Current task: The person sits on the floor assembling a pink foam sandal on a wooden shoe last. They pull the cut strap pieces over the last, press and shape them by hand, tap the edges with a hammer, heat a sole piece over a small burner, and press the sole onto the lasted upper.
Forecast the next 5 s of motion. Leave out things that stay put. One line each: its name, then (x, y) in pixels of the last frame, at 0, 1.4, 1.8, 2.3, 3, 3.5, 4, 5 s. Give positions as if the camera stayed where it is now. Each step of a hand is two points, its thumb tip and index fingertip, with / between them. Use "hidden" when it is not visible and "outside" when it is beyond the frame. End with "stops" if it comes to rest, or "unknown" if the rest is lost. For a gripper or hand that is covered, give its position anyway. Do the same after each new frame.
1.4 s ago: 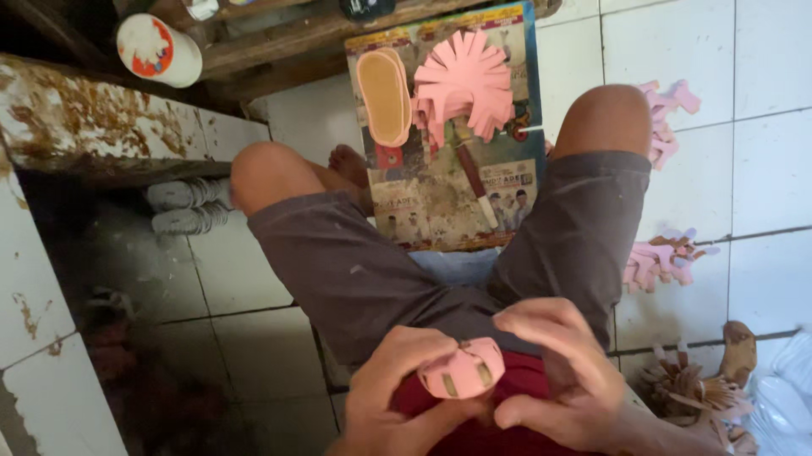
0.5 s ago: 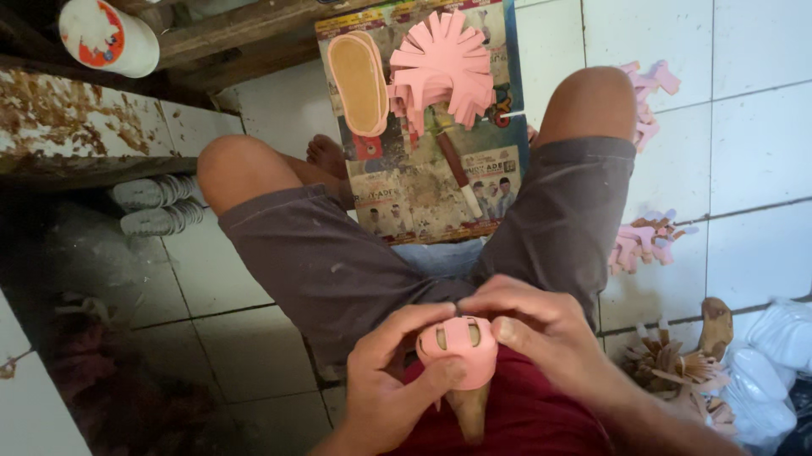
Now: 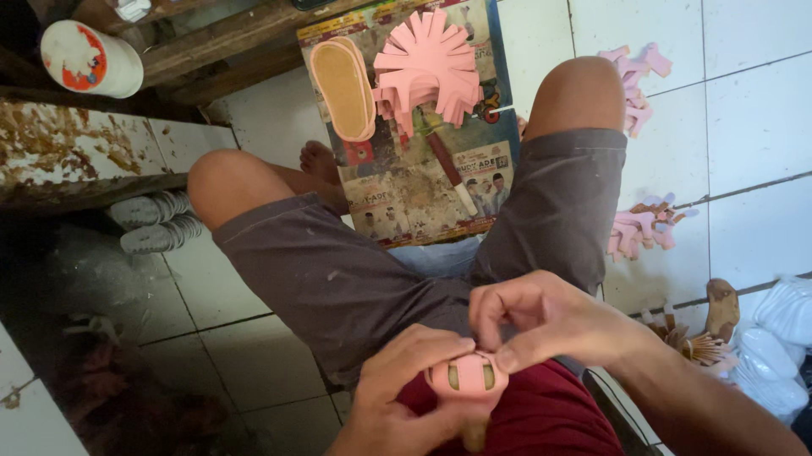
wooden shoe last with pink sandal upper and insole: (468, 386) (453, 375) (457, 388) (461, 399) (482, 430) (492, 441) (454, 370) (477, 224)
left hand: (480, 416)/(462, 345) (473, 387)/(443, 337) (475, 403)/(447, 357) (487, 423)/(458, 369) outside/(483, 423) outside/(485, 427) (460, 372)/(442, 331) (421, 214)/(436, 164)
right hand: (506, 366)/(497, 357) (490, 368)/(484, 341) (487, 387)/(485, 359) (491, 396)/(492, 361) outside/(522, 445) outside/(514, 410) (526, 423)/(487, 285) (511, 214)/(464, 236)

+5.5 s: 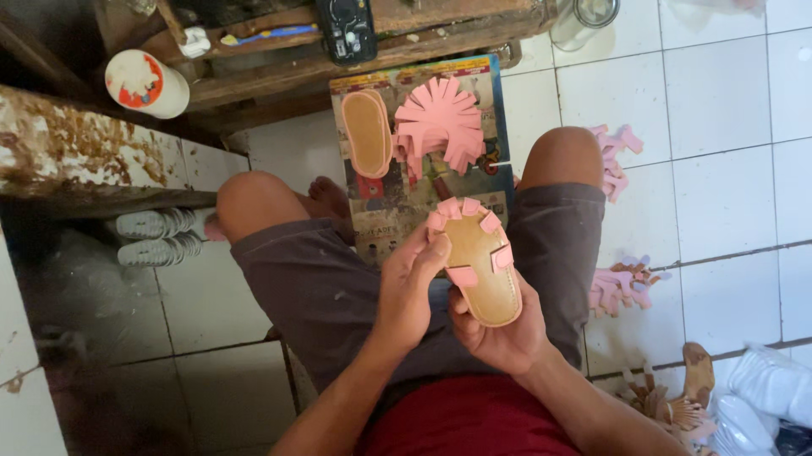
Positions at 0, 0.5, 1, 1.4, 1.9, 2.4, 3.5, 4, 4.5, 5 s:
wooden shoe last with pink sandal upper and insole: (476, 263) (491, 255) (455, 240) (451, 248) (482, 385) (511, 420) (517, 425) (524, 435) (535, 403) (486, 302)
left hand: (440, 241)/(464, 218) (466, 229)/(485, 208) (431, 213)/(445, 189) (415, 217)/(438, 200) (447, 334)/(466, 340) (476, 410)/(483, 399) (477, 406)/(487, 407) (489, 410)/(498, 386) (539, 422)/(542, 330) (462, 291)/(473, 247)
right hand: (501, 260)/(461, 274) (503, 253)/(459, 269) (498, 252)/(460, 223) (487, 257)/(456, 233) (513, 359)/(491, 341) (550, 388)/(510, 370) (570, 391)/(524, 376) (579, 407)/(538, 388) (547, 359)/(524, 339) (527, 292)/(492, 254)

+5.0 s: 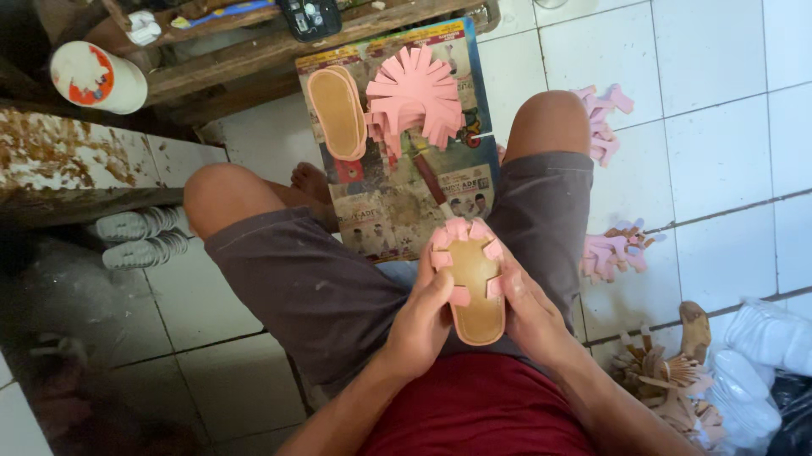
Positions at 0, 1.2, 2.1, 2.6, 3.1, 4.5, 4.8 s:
wooden shoe last with pink sandal upper and insole: (471, 281) (447, 200) (450, 198) (474, 175) stops
pink foam heel strap piece: hidden hidden hidden (663, 140) (458, 196) (448, 232) (504, 227)
left hand: (444, 272)/(455, 225) (465, 203)/(443, 162) (463, 216)/(441, 168) (526, 193)/(519, 187) (441, 197)/(458, 191) (440, 238)/(457, 236) (495, 235)/(504, 234)
right hand: (512, 268)/(476, 230) (596, 215)/(590, 210) (605, 135)/(610, 127) (723, 181)/(723, 175) (540, 210)/(524, 189) (478, 272)/(488, 251) (499, 255)/(503, 241)

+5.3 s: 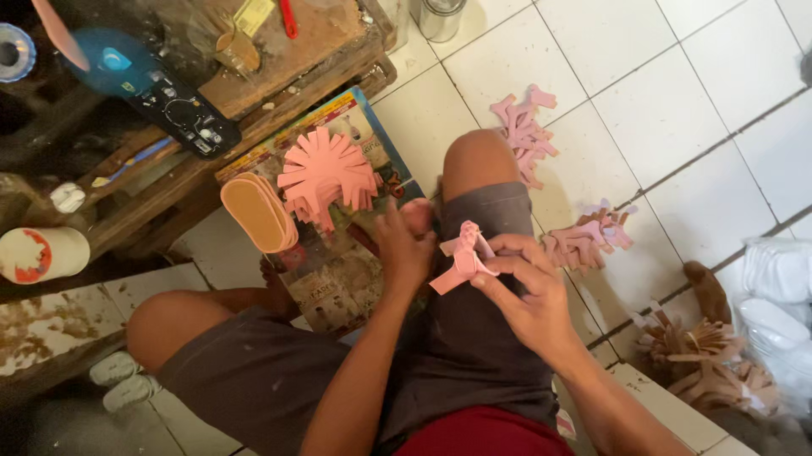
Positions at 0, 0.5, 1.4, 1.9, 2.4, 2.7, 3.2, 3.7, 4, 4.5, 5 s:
wooden shoe last with pink sandal upper and insole: (415, 222) (369, 257) (355, 306) (361, 297) (334, 316) (350, 281) (367, 229) (242, 348) (231, 357) (240, 353) (235, 357)
pink foam heel strap piece: (466, 257) (404, 267) (387, 301) (383, 299) (369, 309) (383, 279) (391, 257) (231, 352) (216, 358) (231, 353) (225, 367)
left hand: (428, 231)/(399, 204) (366, 251)/(368, 238) (377, 331)/(364, 285) (348, 312)/(354, 280) (361, 338)/(346, 291) (385, 313)/(347, 285) (377, 283)/(356, 274) (247, 353)/(229, 353) (237, 357)/(220, 359) (239, 351)/(227, 351) (253, 378)/(227, 364)
right hand: (477, 280)/(484, 268) (419, 290)/(424, 274) (402, 341)/(399, 302) (404, 319)/(397, 277) (386, 347)/(381, 310) (398, 295)/(395, 257) (416, 264)/(405, 258) (266, 357)/(231, 327) (226, 356)/(217, 348) (221, 350)/(207, 343) (227, 376)/(201, 328)

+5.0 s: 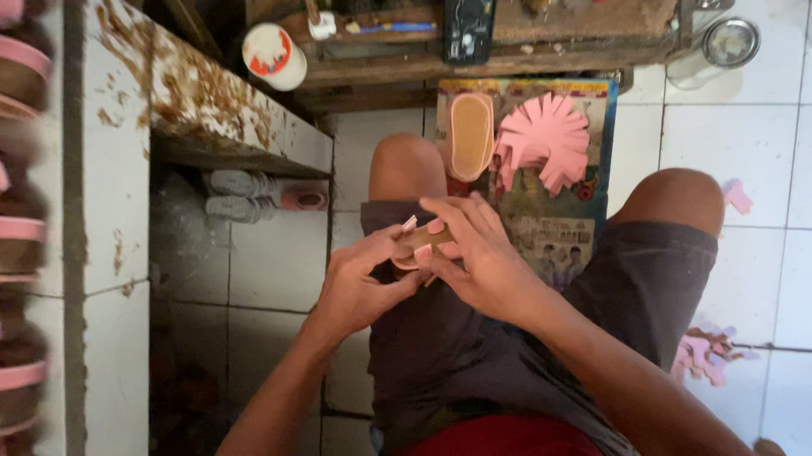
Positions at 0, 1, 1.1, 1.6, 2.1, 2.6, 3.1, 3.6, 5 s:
wooden shoe last with pink sandal upper and insole: (425, 246) (444, 279) (452, 272) (477, 237) (498, 240) (497, 265) (439, 251) (437, 262) (454, 251)
pink foam heel strap piece: (415, 248) (428, 281) (426, 278) (473, 262) (492, 272) (494, 298) (428, 253) (431, 262) (432, 260)
left hand: (420, 273)/(411, 247) (422, 310)/(413, 296) (425, 310)/(411, 296) (424, 281)/(473, 270) (446, 276)/(500, 267) (453, 279)/(470, 278) (434, 273)/(427, 255) (436, 279)/(422, 272) (439, 283)/(426, 267)
right hand: (422, 258)/(424, 204) (434, 264)/(423, 252) (455, 255)/(436, 215) (458, 188)/(449, 191) (476, 196)/(477, 208) (488, 246)/(494, 208) (433, 241)/(422, 222) (455, 263)/(426, 251) (485, 248)/(479, 216)

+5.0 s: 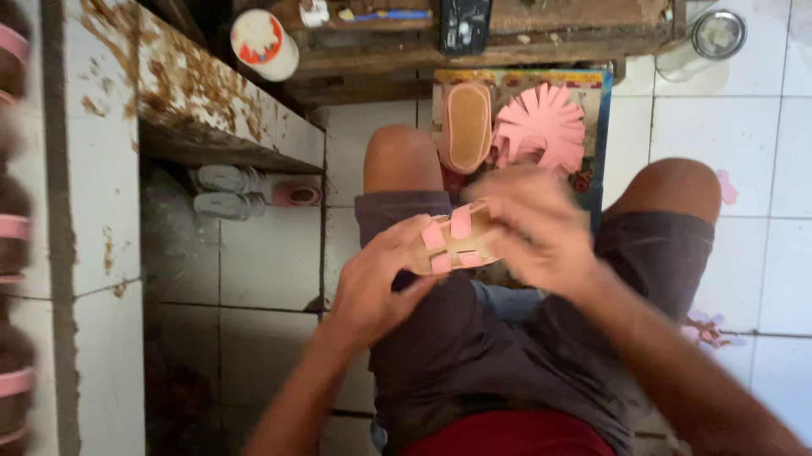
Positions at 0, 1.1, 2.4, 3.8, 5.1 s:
wooden shoe last with pink sandal upper and insole: (457, 239) (524, 216) (506, 319) (482, 310) (395, 189)
pink foam heel strap piece: (435, 250) (515, 259) (511, 351) (488, 342) (400, 196)
knife-like tool with dark red handle: hidden hidden (512, 227) (495, 220) (396, 220)
left hand: (441, 272)/(429, 257) (505, 257)/(492, 180) (487, 292)/(512, 277) (459, 292)/(482, 258) (390, 161)/(393, 143)
right hand: (488, 237)/(483, 204) (508, 278)/(519, 204) (539, 311)/(525, 267) (505, 229)/(512, 208) (431, 244)/(417, 210)

